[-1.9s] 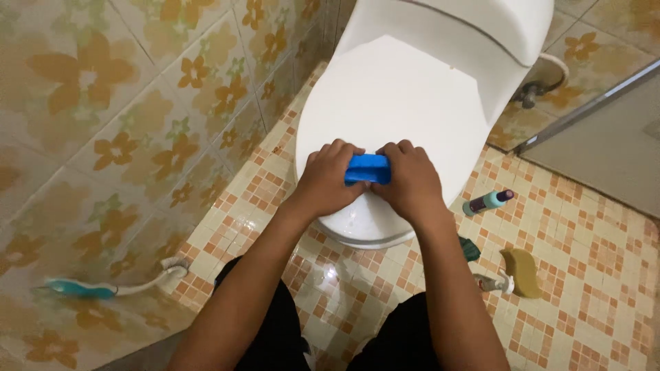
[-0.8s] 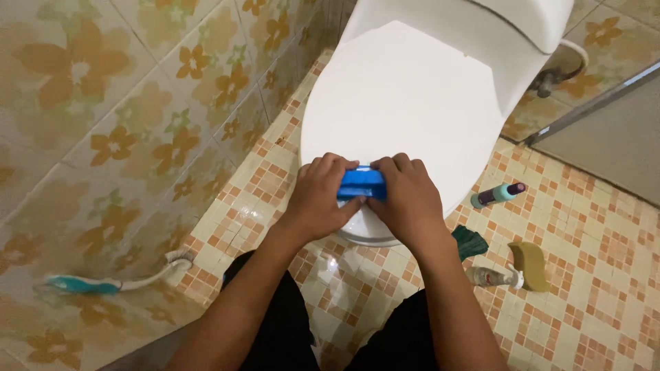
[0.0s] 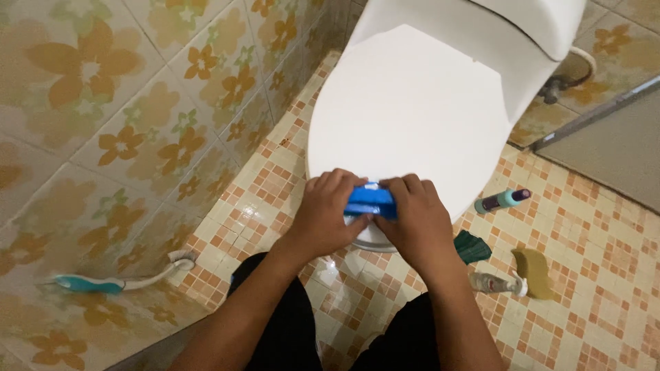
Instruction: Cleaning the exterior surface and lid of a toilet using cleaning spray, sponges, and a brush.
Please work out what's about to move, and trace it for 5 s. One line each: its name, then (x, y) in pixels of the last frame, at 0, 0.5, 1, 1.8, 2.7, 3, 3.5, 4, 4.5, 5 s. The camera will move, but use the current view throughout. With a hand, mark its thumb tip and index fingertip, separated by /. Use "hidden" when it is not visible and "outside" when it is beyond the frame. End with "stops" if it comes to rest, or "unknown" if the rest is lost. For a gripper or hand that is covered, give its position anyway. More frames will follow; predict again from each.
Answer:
blue scrub brush: (370, 202) (370, 159) (368, 98) (375, 119) (435, 133) (439, 173) (446, 128) (451, 188) (469, 157) (489, 198)
left hand: (368, 218)/(366, 182) (369, 175)/(365, 141) (370, 116)/(362, 89) (374, 137)/(369, 108) (428, 150)/(426, 124) (435, 188)/(436, 156) (440, 146)/(437, 118) (447, 203)/(448, 169) (461, 172)/(459, 143) (482, 215)/(484, 183)
right hand: (374, 220)/(383, 186) (376, 174)/(383, 144) (375, 117)/(383, 90) (380, 138)/(389, 112) (438, 152)/(449, 130) (439, 192)/(456, 167) (446, 148)/(460, 128) (449, 206)/(464, 180) (468, 177)/(480, 154) (480, 216)/(500, 193)

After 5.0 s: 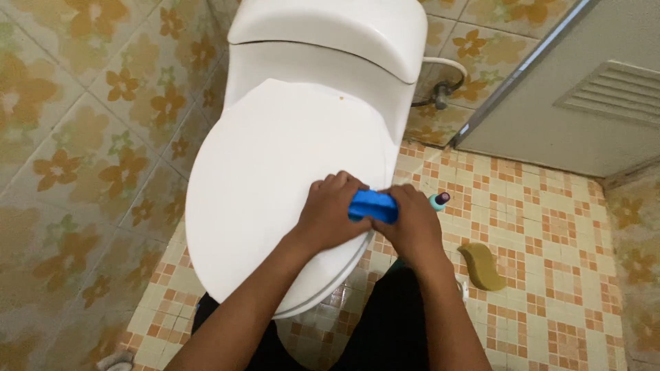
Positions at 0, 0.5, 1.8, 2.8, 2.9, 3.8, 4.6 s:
blue scrub brush: (373, 206) (364, 196) (361, 113) (400, 192) (403, 211) (325, 162) (271, 162)
left hand: (369, 225)/(365, 193) (359, 214)/(356, 183) (361, 131)/(350, 104) (392, 208)/(388, 178) (395, 227)/(391, 196) (323, 182)/(311, 152) (272, 180)/(256, 150)
right hand: (371, 225)/(383, 198) (363, 215)/(375, 189) (363, 130)/(372, 106) (390, 210)/(409, 186) (393, 228)/(410, 205) (331, 179)/(335, 156) (280, 179)/(282, 150)

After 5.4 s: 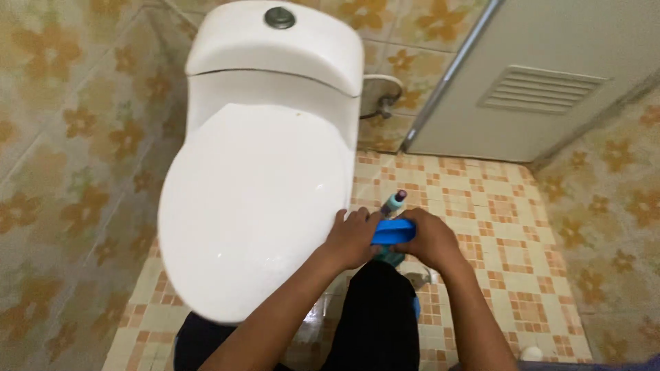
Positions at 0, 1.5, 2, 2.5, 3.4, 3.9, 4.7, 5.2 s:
blue scrub brush: (393, 232) (271, 212) (275, 225) (280, 211) (265, 173) (257, 163) (246, 156) (248, 165)
left hand: (376, 249)/(378, 217) (266, 234)/(257, 201) (273, 245)/(252, 200) (283, 232)/(253, 183) (270, 187)/(244, 148) (262, 177)/(234, 140) (253, 169)/(225, 133) (255, 180)/(226, 142)
right hand: (396, 250)/(402, 222) (281, 228)/(278, 200) (281, 241)/(279, 201) (292, 222)/(283, 178) (274, 190)/(261, 146) (266, 180)/(254, 139) (255, 171)/(243, 129) (257, 183)/(245, 136)

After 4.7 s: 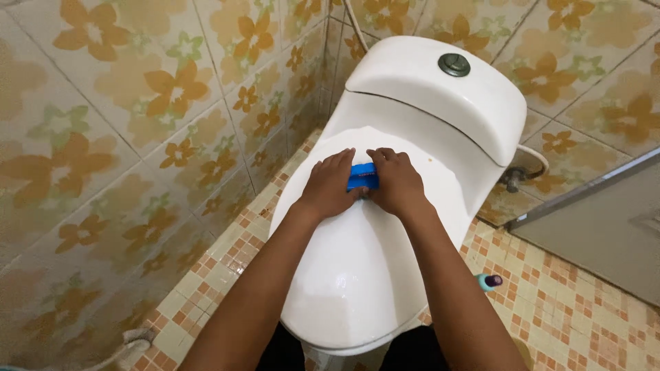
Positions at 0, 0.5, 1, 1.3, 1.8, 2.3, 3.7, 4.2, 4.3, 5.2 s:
blue scrub brush: (362, 177) (363, 187) (354, 186) (345, 202) (342, 194) (340, 203) (350, 181) (364, 218) (373, 229) (420, 252)
left hand: (364, 192)/(352, 149) (363, 203)/(352, 159) (355, 203)/(343, 160) (347, 218)/(334, 170) (344, 211)/(329, 166) (340, 218)/(329, 173) (352, 196)/(341, 155) (366, 234)/(360, 187) (374, 244)/(371, 195) (414, 267)/(422, 219)
right hand: (365, 194)/(370, 152) (365, 207)/(372, 159) (359, 205)/(361, 159) (349, 220)/(354, 171) (349, 212)/(348, 165) (346, 221)/(348, 172) (355, 198)/(357, 153) (367, 238)/(376, 184) (374, 250)/(385, 195) (414, 270)/(436, 225)

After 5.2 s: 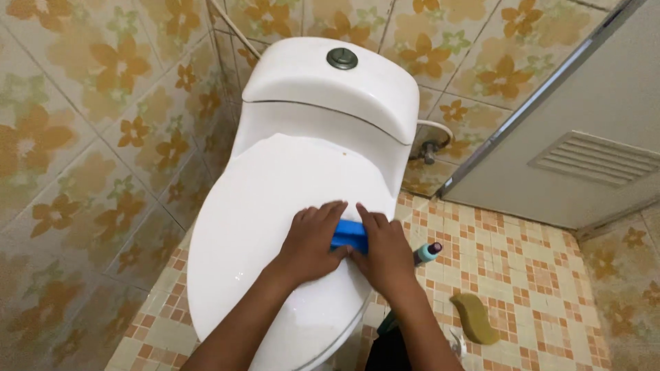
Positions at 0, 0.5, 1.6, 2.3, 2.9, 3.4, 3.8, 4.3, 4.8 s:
blue scrub brush: (350, 235) (364, 248) (310, 244) (276, 228) (281, 217) (295, 223) (291, 164) (282, 151) (266, 187)
left hand: (347, 250)/(344, 203) (359, 264)/(357, 215) (315, 260)/(301, 216) (282, 243)/(262, 201) (287, 233)/(278, 189) (299, 238)/(291, 194) (296, 177)/(282, 141) (289, 164)/(272, 129) (275, 200)/(257, 164)
right hand: (350, 253)/(359, 205) (364, 268)/(374, 213) (319, 263)/(316, 212) (288, 247)/(277, 198) (290, 234)/(290, 186) (301, 239)/(301, 203) (298, 181)/(298, 153) (290, 169)/(291, 138) (278, 202)/(272, 171)

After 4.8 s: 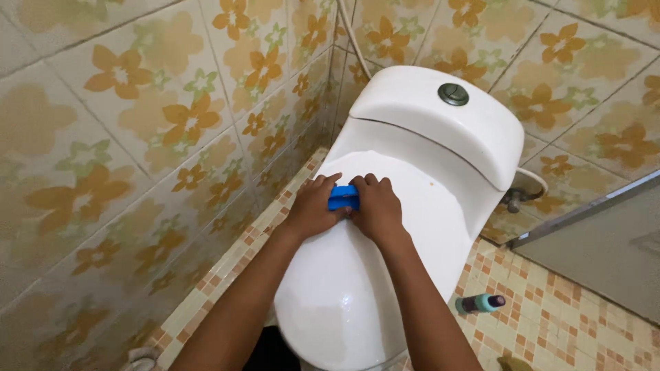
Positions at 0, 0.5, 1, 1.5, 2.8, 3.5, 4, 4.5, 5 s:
blue scrub brush: (343, 198) (343, 237) (367, 237) (394, 239) (423, 276) (419, 279) (424, 259) (419, 268) (413, 263)
left hand: (348, 213)/(340, 176) (346, 254)/(343, 212) (367, 252)/(366, 213) (392, 255)/(394, 215) (420, 292)/(428, 252) (414, 297)/(422, 255) (420, 274)/(427, 233) (417, 283)/(421, 240) (409, 278)/(413, 236)
right hand: (351, 215)/(353, 186) (348, 255)/(355, 225) (370, 252)/(378, 225) (394, 255)/(405, 228) (417, 291)/(433, 264) (414, 297)/(428, 267) (421, 272)/(433, 244) (417, 285)/(429, 254) (411, 279)/(422, 250)

